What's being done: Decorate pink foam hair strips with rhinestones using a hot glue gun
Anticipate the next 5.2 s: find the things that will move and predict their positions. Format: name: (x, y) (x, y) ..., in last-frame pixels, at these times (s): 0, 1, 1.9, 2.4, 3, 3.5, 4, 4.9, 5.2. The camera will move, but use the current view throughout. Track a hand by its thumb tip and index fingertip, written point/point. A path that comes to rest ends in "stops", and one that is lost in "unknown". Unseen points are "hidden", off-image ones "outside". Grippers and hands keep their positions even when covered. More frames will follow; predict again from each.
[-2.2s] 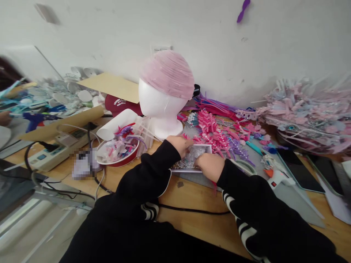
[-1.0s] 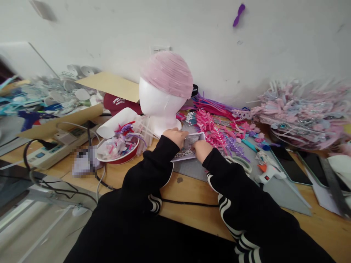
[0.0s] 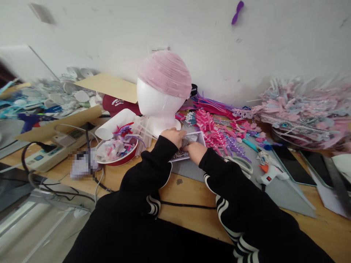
left hand: (181, 138)/(184, 135) (180, 136)/(182, 133) (178, 147)/(180, 134) (177, 141)/(181, 135) (177, 140)/(180, 134) (179, 142)/(182, 132) (176, 143)/(183, 133) (188, 147)/(188, 136) (185, 141)/(188, 137)
right hand: (187, 151)/(182, 153) (180, 146)/(180, 145) (189, 153)/(189, 152) (183, 158)/(183, 157) (191, 155)/(186, 157) (192, 152)/(181, 151) (199, 150)/(191, 151) (193, 146)/(185, 143) (196, 149)/(193, 152)

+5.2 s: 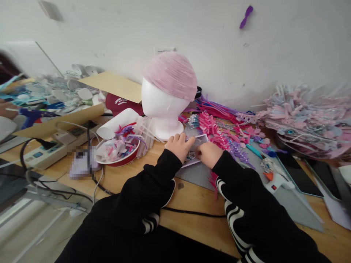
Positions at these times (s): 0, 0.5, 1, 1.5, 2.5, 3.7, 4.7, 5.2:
pink foam hair strip: (214, 180) (214, 180) (214, 180) (214, 180) (214, 180) (217, 188) stops
white hot glue gun: (276, 178) (276, 178) (276, 178) (276, 178) (276, 178) (255, 181) (248, 182) (263, 178)
left hand: (188, 144)/(191, 140) (187, 144)/(191, 140) (187, 145)/(190, 140) (184, 149)/(186, 139) (222, 156)/(223, 158) (209, 184)/(210, 185) (208, 186)/(210, 185) unknown
right hand: (199, 153)/(196, 155) (195, 155)/(195, 153) (192, 157)/(194, 158) (185, 163)/(187, 163) (229, 155)/(225, 158) (248, 189)/(252, 204) (240, 190)/(247, 208) (256, 184)/(254, 197)

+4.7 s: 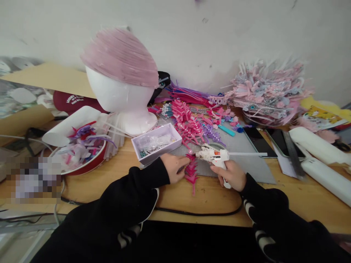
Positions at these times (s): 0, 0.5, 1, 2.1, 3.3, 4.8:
white hot glue gun: (216, 158) (227, 152) hidden (245, 156) stops
right hand: (210, 167)/(218, 181) (223, 158)/(223, 170) unknown

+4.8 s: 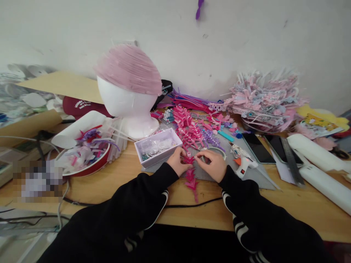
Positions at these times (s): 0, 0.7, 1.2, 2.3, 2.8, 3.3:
left hand: (193, 167)/(184, 157) (195, 167)/(187, 157) (196, 166)/(188, 156) (198, 167)/(189, 157) (197, 167)/(194, 155) (196, 167)/(196, 152)

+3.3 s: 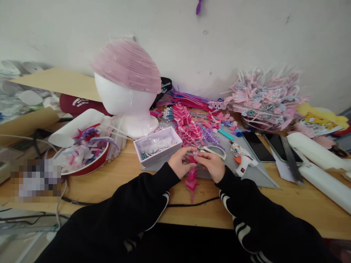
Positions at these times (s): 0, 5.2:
left hand: (196, 165)/(196, 150) (200, 153)/(196, 149)
right hand: (194, 158)/(194, 160) (166, 141)/(161, 140)

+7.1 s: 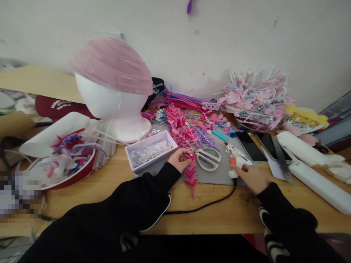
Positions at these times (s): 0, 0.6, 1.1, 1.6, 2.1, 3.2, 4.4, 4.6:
white hot glue gun: (237, 161) (242, 162) (223, 167) (221, 168) (222, 167) (241, 162) stops
right hand: (232, 165)/(243, 177) (235, 169)/(232, 167) (217, 177)/(217, 181) (215, 178)/(216, 182) (216, 177)/(216, 181) (248, 160)/(245, 167) (200, 155)/(198, 151) (201, 154)/(200, 150)

